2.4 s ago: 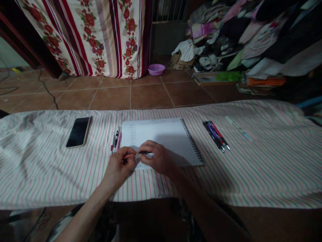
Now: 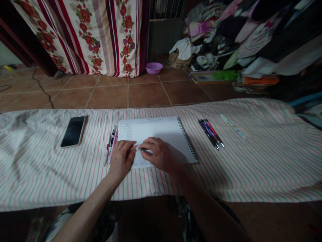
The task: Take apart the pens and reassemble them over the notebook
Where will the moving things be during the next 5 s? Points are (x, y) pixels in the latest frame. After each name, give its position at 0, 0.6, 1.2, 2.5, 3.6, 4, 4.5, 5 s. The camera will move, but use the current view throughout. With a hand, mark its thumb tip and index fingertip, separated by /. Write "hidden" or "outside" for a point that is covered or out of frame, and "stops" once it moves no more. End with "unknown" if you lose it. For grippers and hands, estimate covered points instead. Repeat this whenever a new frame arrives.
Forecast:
left hand: (134, 149)/(136, 143) (134, 150)/(135, 148) (135, 153)/(137, 151) (131, 155)/(133, 152) (133, 150)/(136, 149) (134, 146)/(136, 145) (135, 149)/(136, 148) (132, 150)/(133, 146)
right hand: (144, 150)/(138, 149) (143, 150)/(139, 149) (140, 153)/(137, 148) (145, 150)/(141, 150) (147, 146)/(143, 145) (146, 145)/(140, 142) (141, 148)/(137, 147) (142, 147)/(138, 147)

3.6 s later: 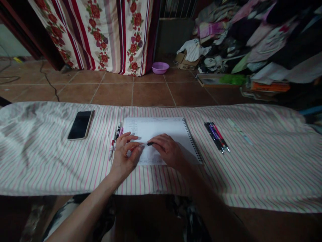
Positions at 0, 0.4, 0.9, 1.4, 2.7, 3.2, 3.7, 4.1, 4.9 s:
black pen barrel: (152, 143) (152, 142) (151, 144) (153, 144) (157, 146) (156, 146) (161, 144) (160, 144) (156, 144)
left hand: (139, 147)/(141, 146) (139, 143)/(142, 143) (140, 146)/(142, 145) (139, 148)/(140, 143) (142, 155)/(152, 145) (144, 150)/(146, 146) (150, 148)/(151, 145) (148, 149)/(153, 145) (135, 145)/(134, 143)
right hand: (152, 144)/(148, 143) (152, 144)/(146, 140) (146, 146)/(142, 145) (148, 145)/(144, 145) (149, 146)/(145, 147) (149, 146)/(145, 147) (153, 144)/(149, 145) (152, 143)/(148, 145) (146, 146)/(143, 147)

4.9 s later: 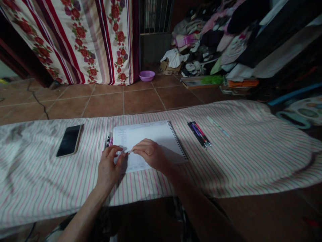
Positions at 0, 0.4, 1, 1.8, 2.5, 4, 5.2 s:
black pen barrel: (142, 149) (151, 144) stops
left hand: (123, 153)/(123, 150) (129, 155)/(128, 150) (131, 152)/(131, 150) (130, 153)/(131, 153) stops
right hand: (133, 152)/(131, 154) (138, 149)/(137, 151) (139, 150)/(138, 150) (138, 151)/(138, 151) (138, 151)/(137, 153) (137, 152)/(138, 153) (136, 152)/(134, 153)

